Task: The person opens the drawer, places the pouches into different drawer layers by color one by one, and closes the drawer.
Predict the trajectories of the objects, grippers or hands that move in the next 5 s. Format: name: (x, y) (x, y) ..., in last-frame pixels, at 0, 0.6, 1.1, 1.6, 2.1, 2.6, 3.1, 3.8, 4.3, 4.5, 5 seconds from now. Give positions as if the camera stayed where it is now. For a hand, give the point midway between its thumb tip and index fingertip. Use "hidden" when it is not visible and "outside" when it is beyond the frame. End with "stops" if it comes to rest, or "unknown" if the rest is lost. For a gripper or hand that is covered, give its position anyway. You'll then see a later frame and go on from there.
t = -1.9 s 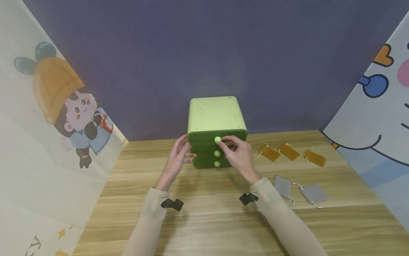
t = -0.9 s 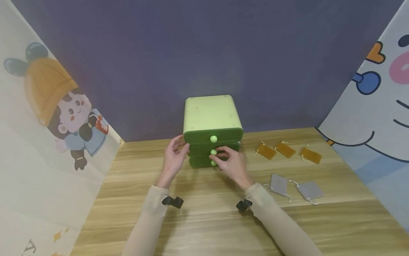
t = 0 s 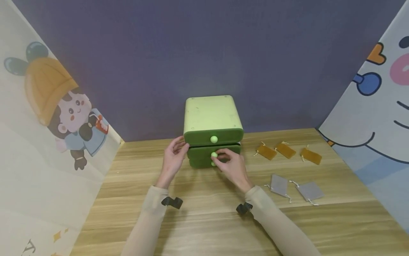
green middle drawer: (213, 151) (213, 154) (214, 154) (214, 155) (214, 156) (215, 156) (215, 158) (215, 159) stops
right hand: (215, 156) (215, 159) (216, 160) (216, 161) (217, 163) (217, 166) (217, 170) (217, 173) (217, 175) stops

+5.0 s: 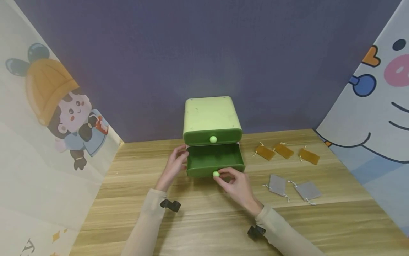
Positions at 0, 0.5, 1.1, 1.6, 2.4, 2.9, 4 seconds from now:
right hand: (217, 177) (217, 179) (221, 179) (228, 181) (237, 181) (244, 179) (263, 179)

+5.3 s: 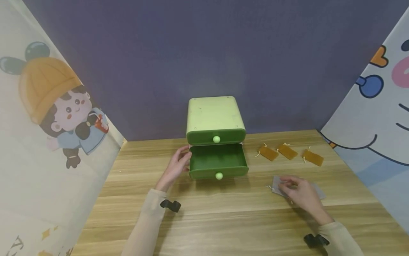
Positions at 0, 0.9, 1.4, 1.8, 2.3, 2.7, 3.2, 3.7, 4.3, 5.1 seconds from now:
gray drawstring pouch: (279, 186) (280, 187) (281, 187) (280, 188) (279, 188) (278, 189) (278, 188) (276, 187) (273, 183) (270, 178)
right hand: (283, 184) (283, 189) (283, 189) (283, 191) (281, 191) (281, 190) (280, 188) (278, 186) (276, 182) (273, 176)

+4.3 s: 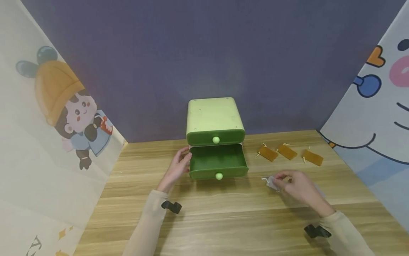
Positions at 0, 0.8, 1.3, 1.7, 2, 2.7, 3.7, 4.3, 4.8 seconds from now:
gray drawstring pouch: (273, 183) (269, 178) (265, 172) (261, 169) (259, 167) (254, 164) (249, 161) (243, 157) (238, 154)
right hand: (275, 182) (272, 176) (269, 170) (266, 168) (264, 166) (258, 163) (254, 160) (248, 156) (242, 153)

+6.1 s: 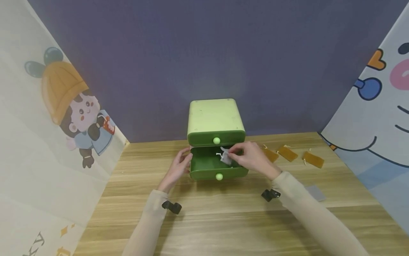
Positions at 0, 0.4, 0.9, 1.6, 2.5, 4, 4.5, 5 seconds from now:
right hand: (230, 155) (228, 156) (230, 156) (234, 155) (244, 157) (258, 166) (264, 170) (270, 173)

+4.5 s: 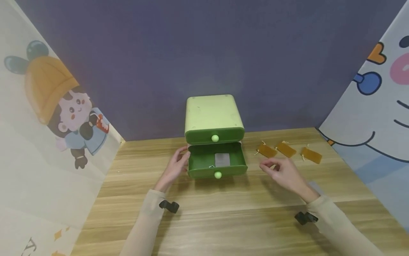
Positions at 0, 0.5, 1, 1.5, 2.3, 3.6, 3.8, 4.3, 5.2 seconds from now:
gray drawstring pouch: (316, 188) (316, 188) hidden hidden hidden (307, 191) stops
right hand: (264, 168) (270, 171) (277, 175) (281, 178) (294, 183) (309, 188) stops

